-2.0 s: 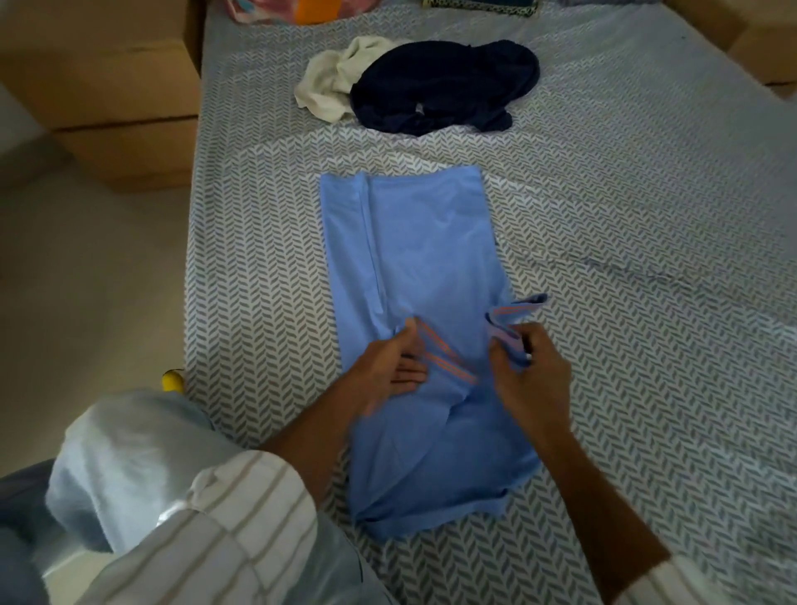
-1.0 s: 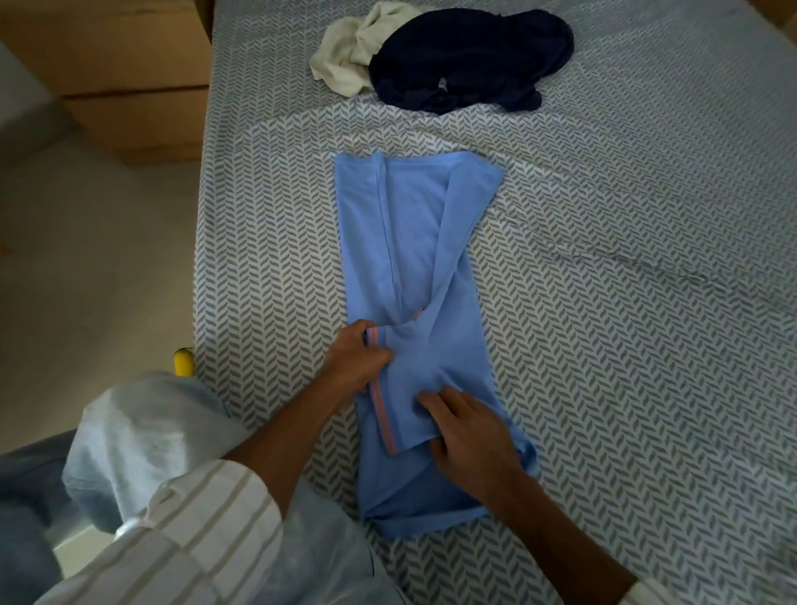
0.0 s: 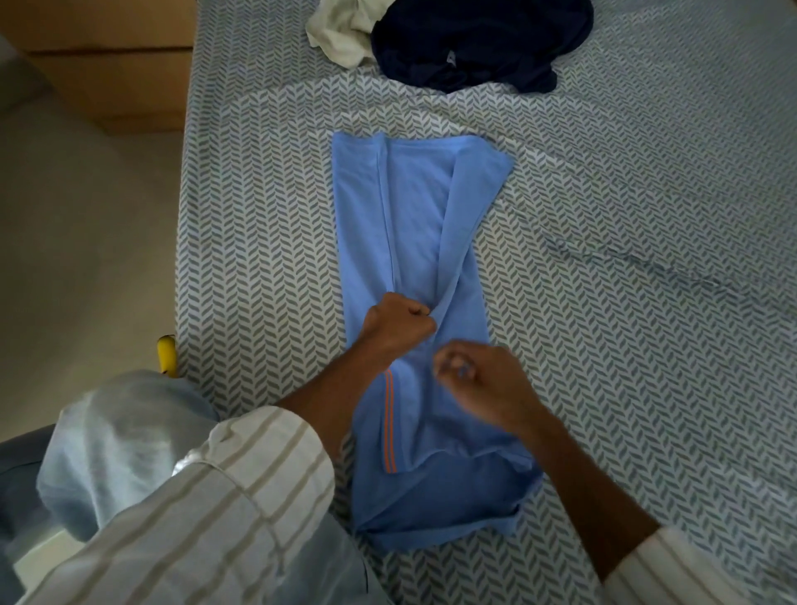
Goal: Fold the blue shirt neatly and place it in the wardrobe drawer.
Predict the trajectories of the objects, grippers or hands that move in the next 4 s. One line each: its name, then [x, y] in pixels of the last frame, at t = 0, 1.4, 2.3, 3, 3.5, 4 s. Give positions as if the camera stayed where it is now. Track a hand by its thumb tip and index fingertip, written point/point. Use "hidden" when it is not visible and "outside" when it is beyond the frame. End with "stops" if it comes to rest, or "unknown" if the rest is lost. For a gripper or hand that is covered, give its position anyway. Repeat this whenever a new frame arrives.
left hand: [427, 326]/[420, 334] [413, 327]/[404, 327] [415, 322]/[396, 323] [400, 446]/[382, 372] [390, 470]/[370, 400] [409, 488]/[371, 424]
right hand: [444, 364]/[437, 366] [403, 179]/[391, 161] [406, 250]/[411, 228] [499, 441]/[486, 412] [519, 471]/[512, 436] [536, 470]/[533, 460]

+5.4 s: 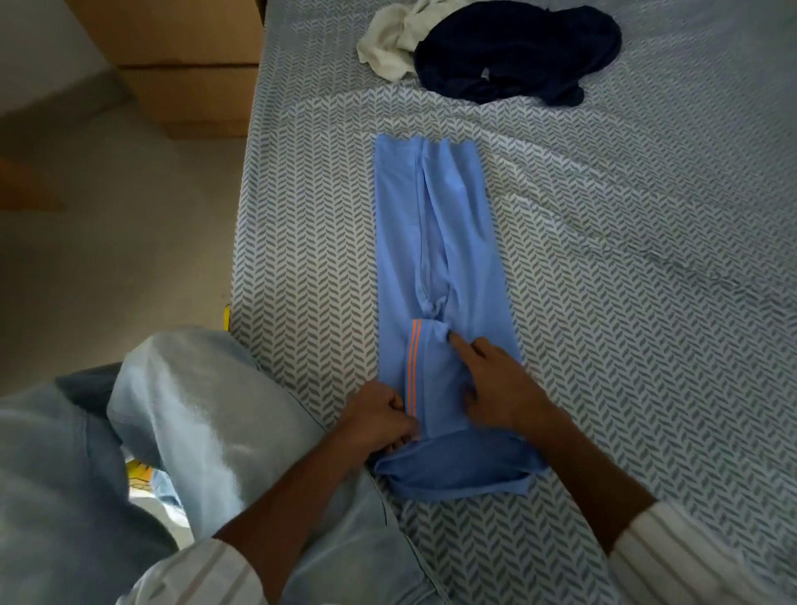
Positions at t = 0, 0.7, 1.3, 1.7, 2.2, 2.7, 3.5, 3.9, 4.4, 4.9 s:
light blue polo shirt: [448, 324] [444, 324] [443, 304] [443, 292] [445, 312] [446, 328] [448, 330] [449, 337] [459, 398] [463, 402]
left hand: [414, 439]/[403, 432] [380, 208]/[372, 209] [381, 151]/[377, 155] [394, 154]/[390, 149] [394, 207]/[389, 197] [385, 203]/[376, 221] [396, 210]/[386, 210] [401, 237]/[399, 215] [370, 438]/[389, 431] [430, 427]/[412, 422]
right hand: [469, 391]/[457, 331] [466, 185]/[467, 189] [474, 149]/[479, 156] [470, 158]/[472, 158] [506, 215]/[504, 201] [487, 205]/[485, 212] [478, 211]/[479, 213] [523, 222]/[526, 209] [549, 444]/[536, 422] [515, 406]/[512, 380]

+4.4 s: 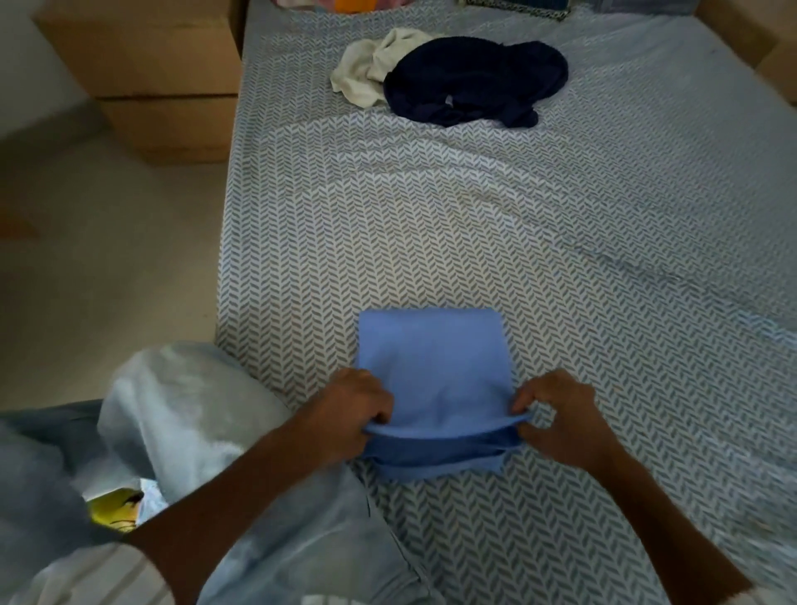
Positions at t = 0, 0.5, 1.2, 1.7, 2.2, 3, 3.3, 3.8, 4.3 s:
light blue polo shirt: [438, 389] [443, 393] [438, 392] [437, 370] [399, 238] [394, 341] [390, 338] [390, 335] [393, 341]
left hand: [357, 433]/[375, 424] [413, 418]/[396, 416] [389, 360]/[356, 331] [402, 349]/[398, 333] [330, 258]/[332, 262] [327, 414]/[334, 404] [338, 341]/[330, 345] [344, 319]/[349, 326] [343, 292]/[356, 290]
right hand: [523, 426]/[509, 406] [490, 393]/[487, 371] [468, 340]/[503, 322] [464, 347]/[461, 329] [444, 273]/[447, 257] [448, 417]/[445, 403] [409, 323]/[416, 320] [369, 333]/[378, 343] [369, 316]/[384, 328]

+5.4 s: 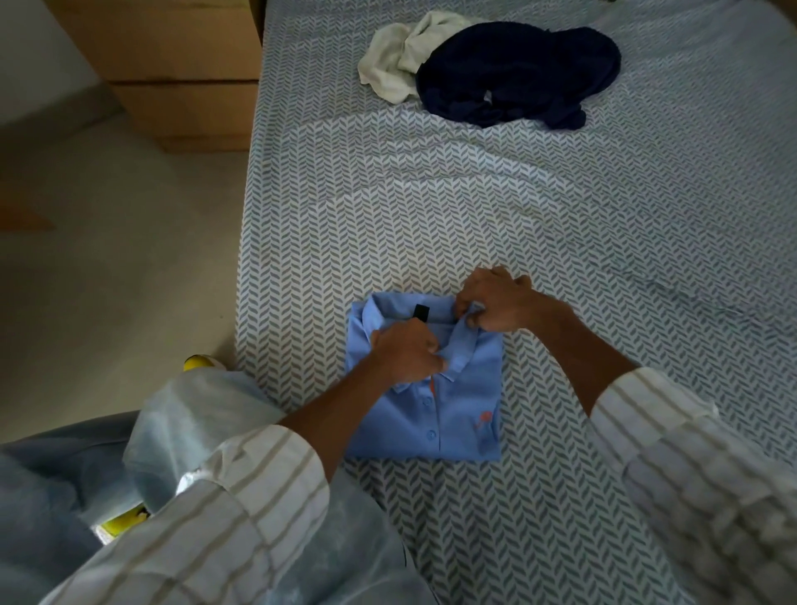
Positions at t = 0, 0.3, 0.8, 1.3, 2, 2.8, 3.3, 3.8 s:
light blue polo shirt: [426, 383] [425, 379] [423, 377] [426, 373] [425, 377] [390, 348] outside outside
left hand: [442, 358]/[420, 364] [420, 322]/[407, 301] [376, 321]/[361, 311] [422, 419]/[401, 419] [392, 346]/[361, 363] [333, 314]/[339, 298] outside outside
right hand: [467, 323]/[454, 321] [469, 320]/[478, 284] [480, 321]/[487, 327] [438, 415]/[445, 409] [465, 339]/[480, 356] [428, 320]/[421, 301] [35, 371]/[41, 314] outside

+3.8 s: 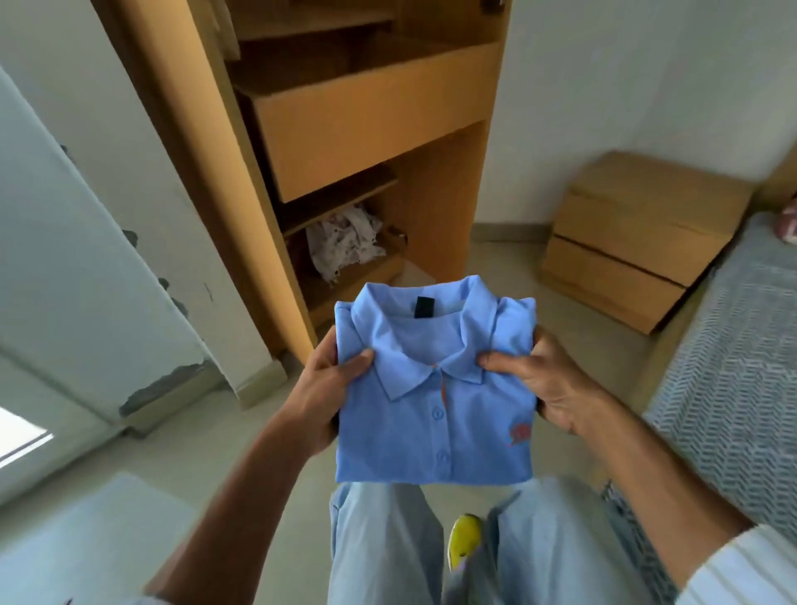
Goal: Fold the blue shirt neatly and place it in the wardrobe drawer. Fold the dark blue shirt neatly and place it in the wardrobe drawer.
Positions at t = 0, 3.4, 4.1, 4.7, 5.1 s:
light blue polo shirt: [435, 387] [309, 47] outside hidden hidden
left hand: [376, 351]/[377, 322] [303, 94]/[288, 102] [453, 70]/[457, 68] [745, 325]/[739, 321] [705, 499]/[706, 471]
right hand: [476, 363]/[479, 333] [371, 86]/[367, 91] [564, 100]/[567, 102] outside outside

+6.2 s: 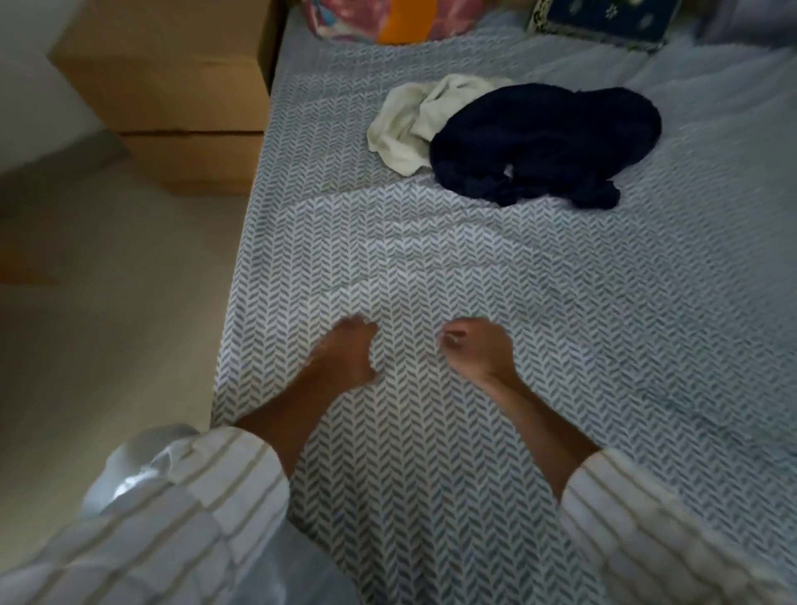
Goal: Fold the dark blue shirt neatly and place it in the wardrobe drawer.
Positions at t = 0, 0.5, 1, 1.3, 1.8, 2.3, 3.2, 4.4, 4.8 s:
dark navy shirt: [542, 141] [542, 141] [517, 201] [458, 254] [390, 273] [386, 310] [282, 297] [396, 197] [408, 206]
left hand: [377, 373]/[371, 322] [375, 368]/[382, 299] [384, 354]/[376, 296] [349, 354]/[350, 363] [244, 348]/[263, 337] [300, 293]/[311, 280] [114, 144]/outside outside outside
right hand: [439, 342]/[439, 339] [486, 205]/[509, 171] [420, 312]/[428, 328] [327, 394]/[336, 399] [369, 336]/[372, 343] [400, 218]/[384, 222] [237, 40]/[265, 65] outside/[647, 48] outside

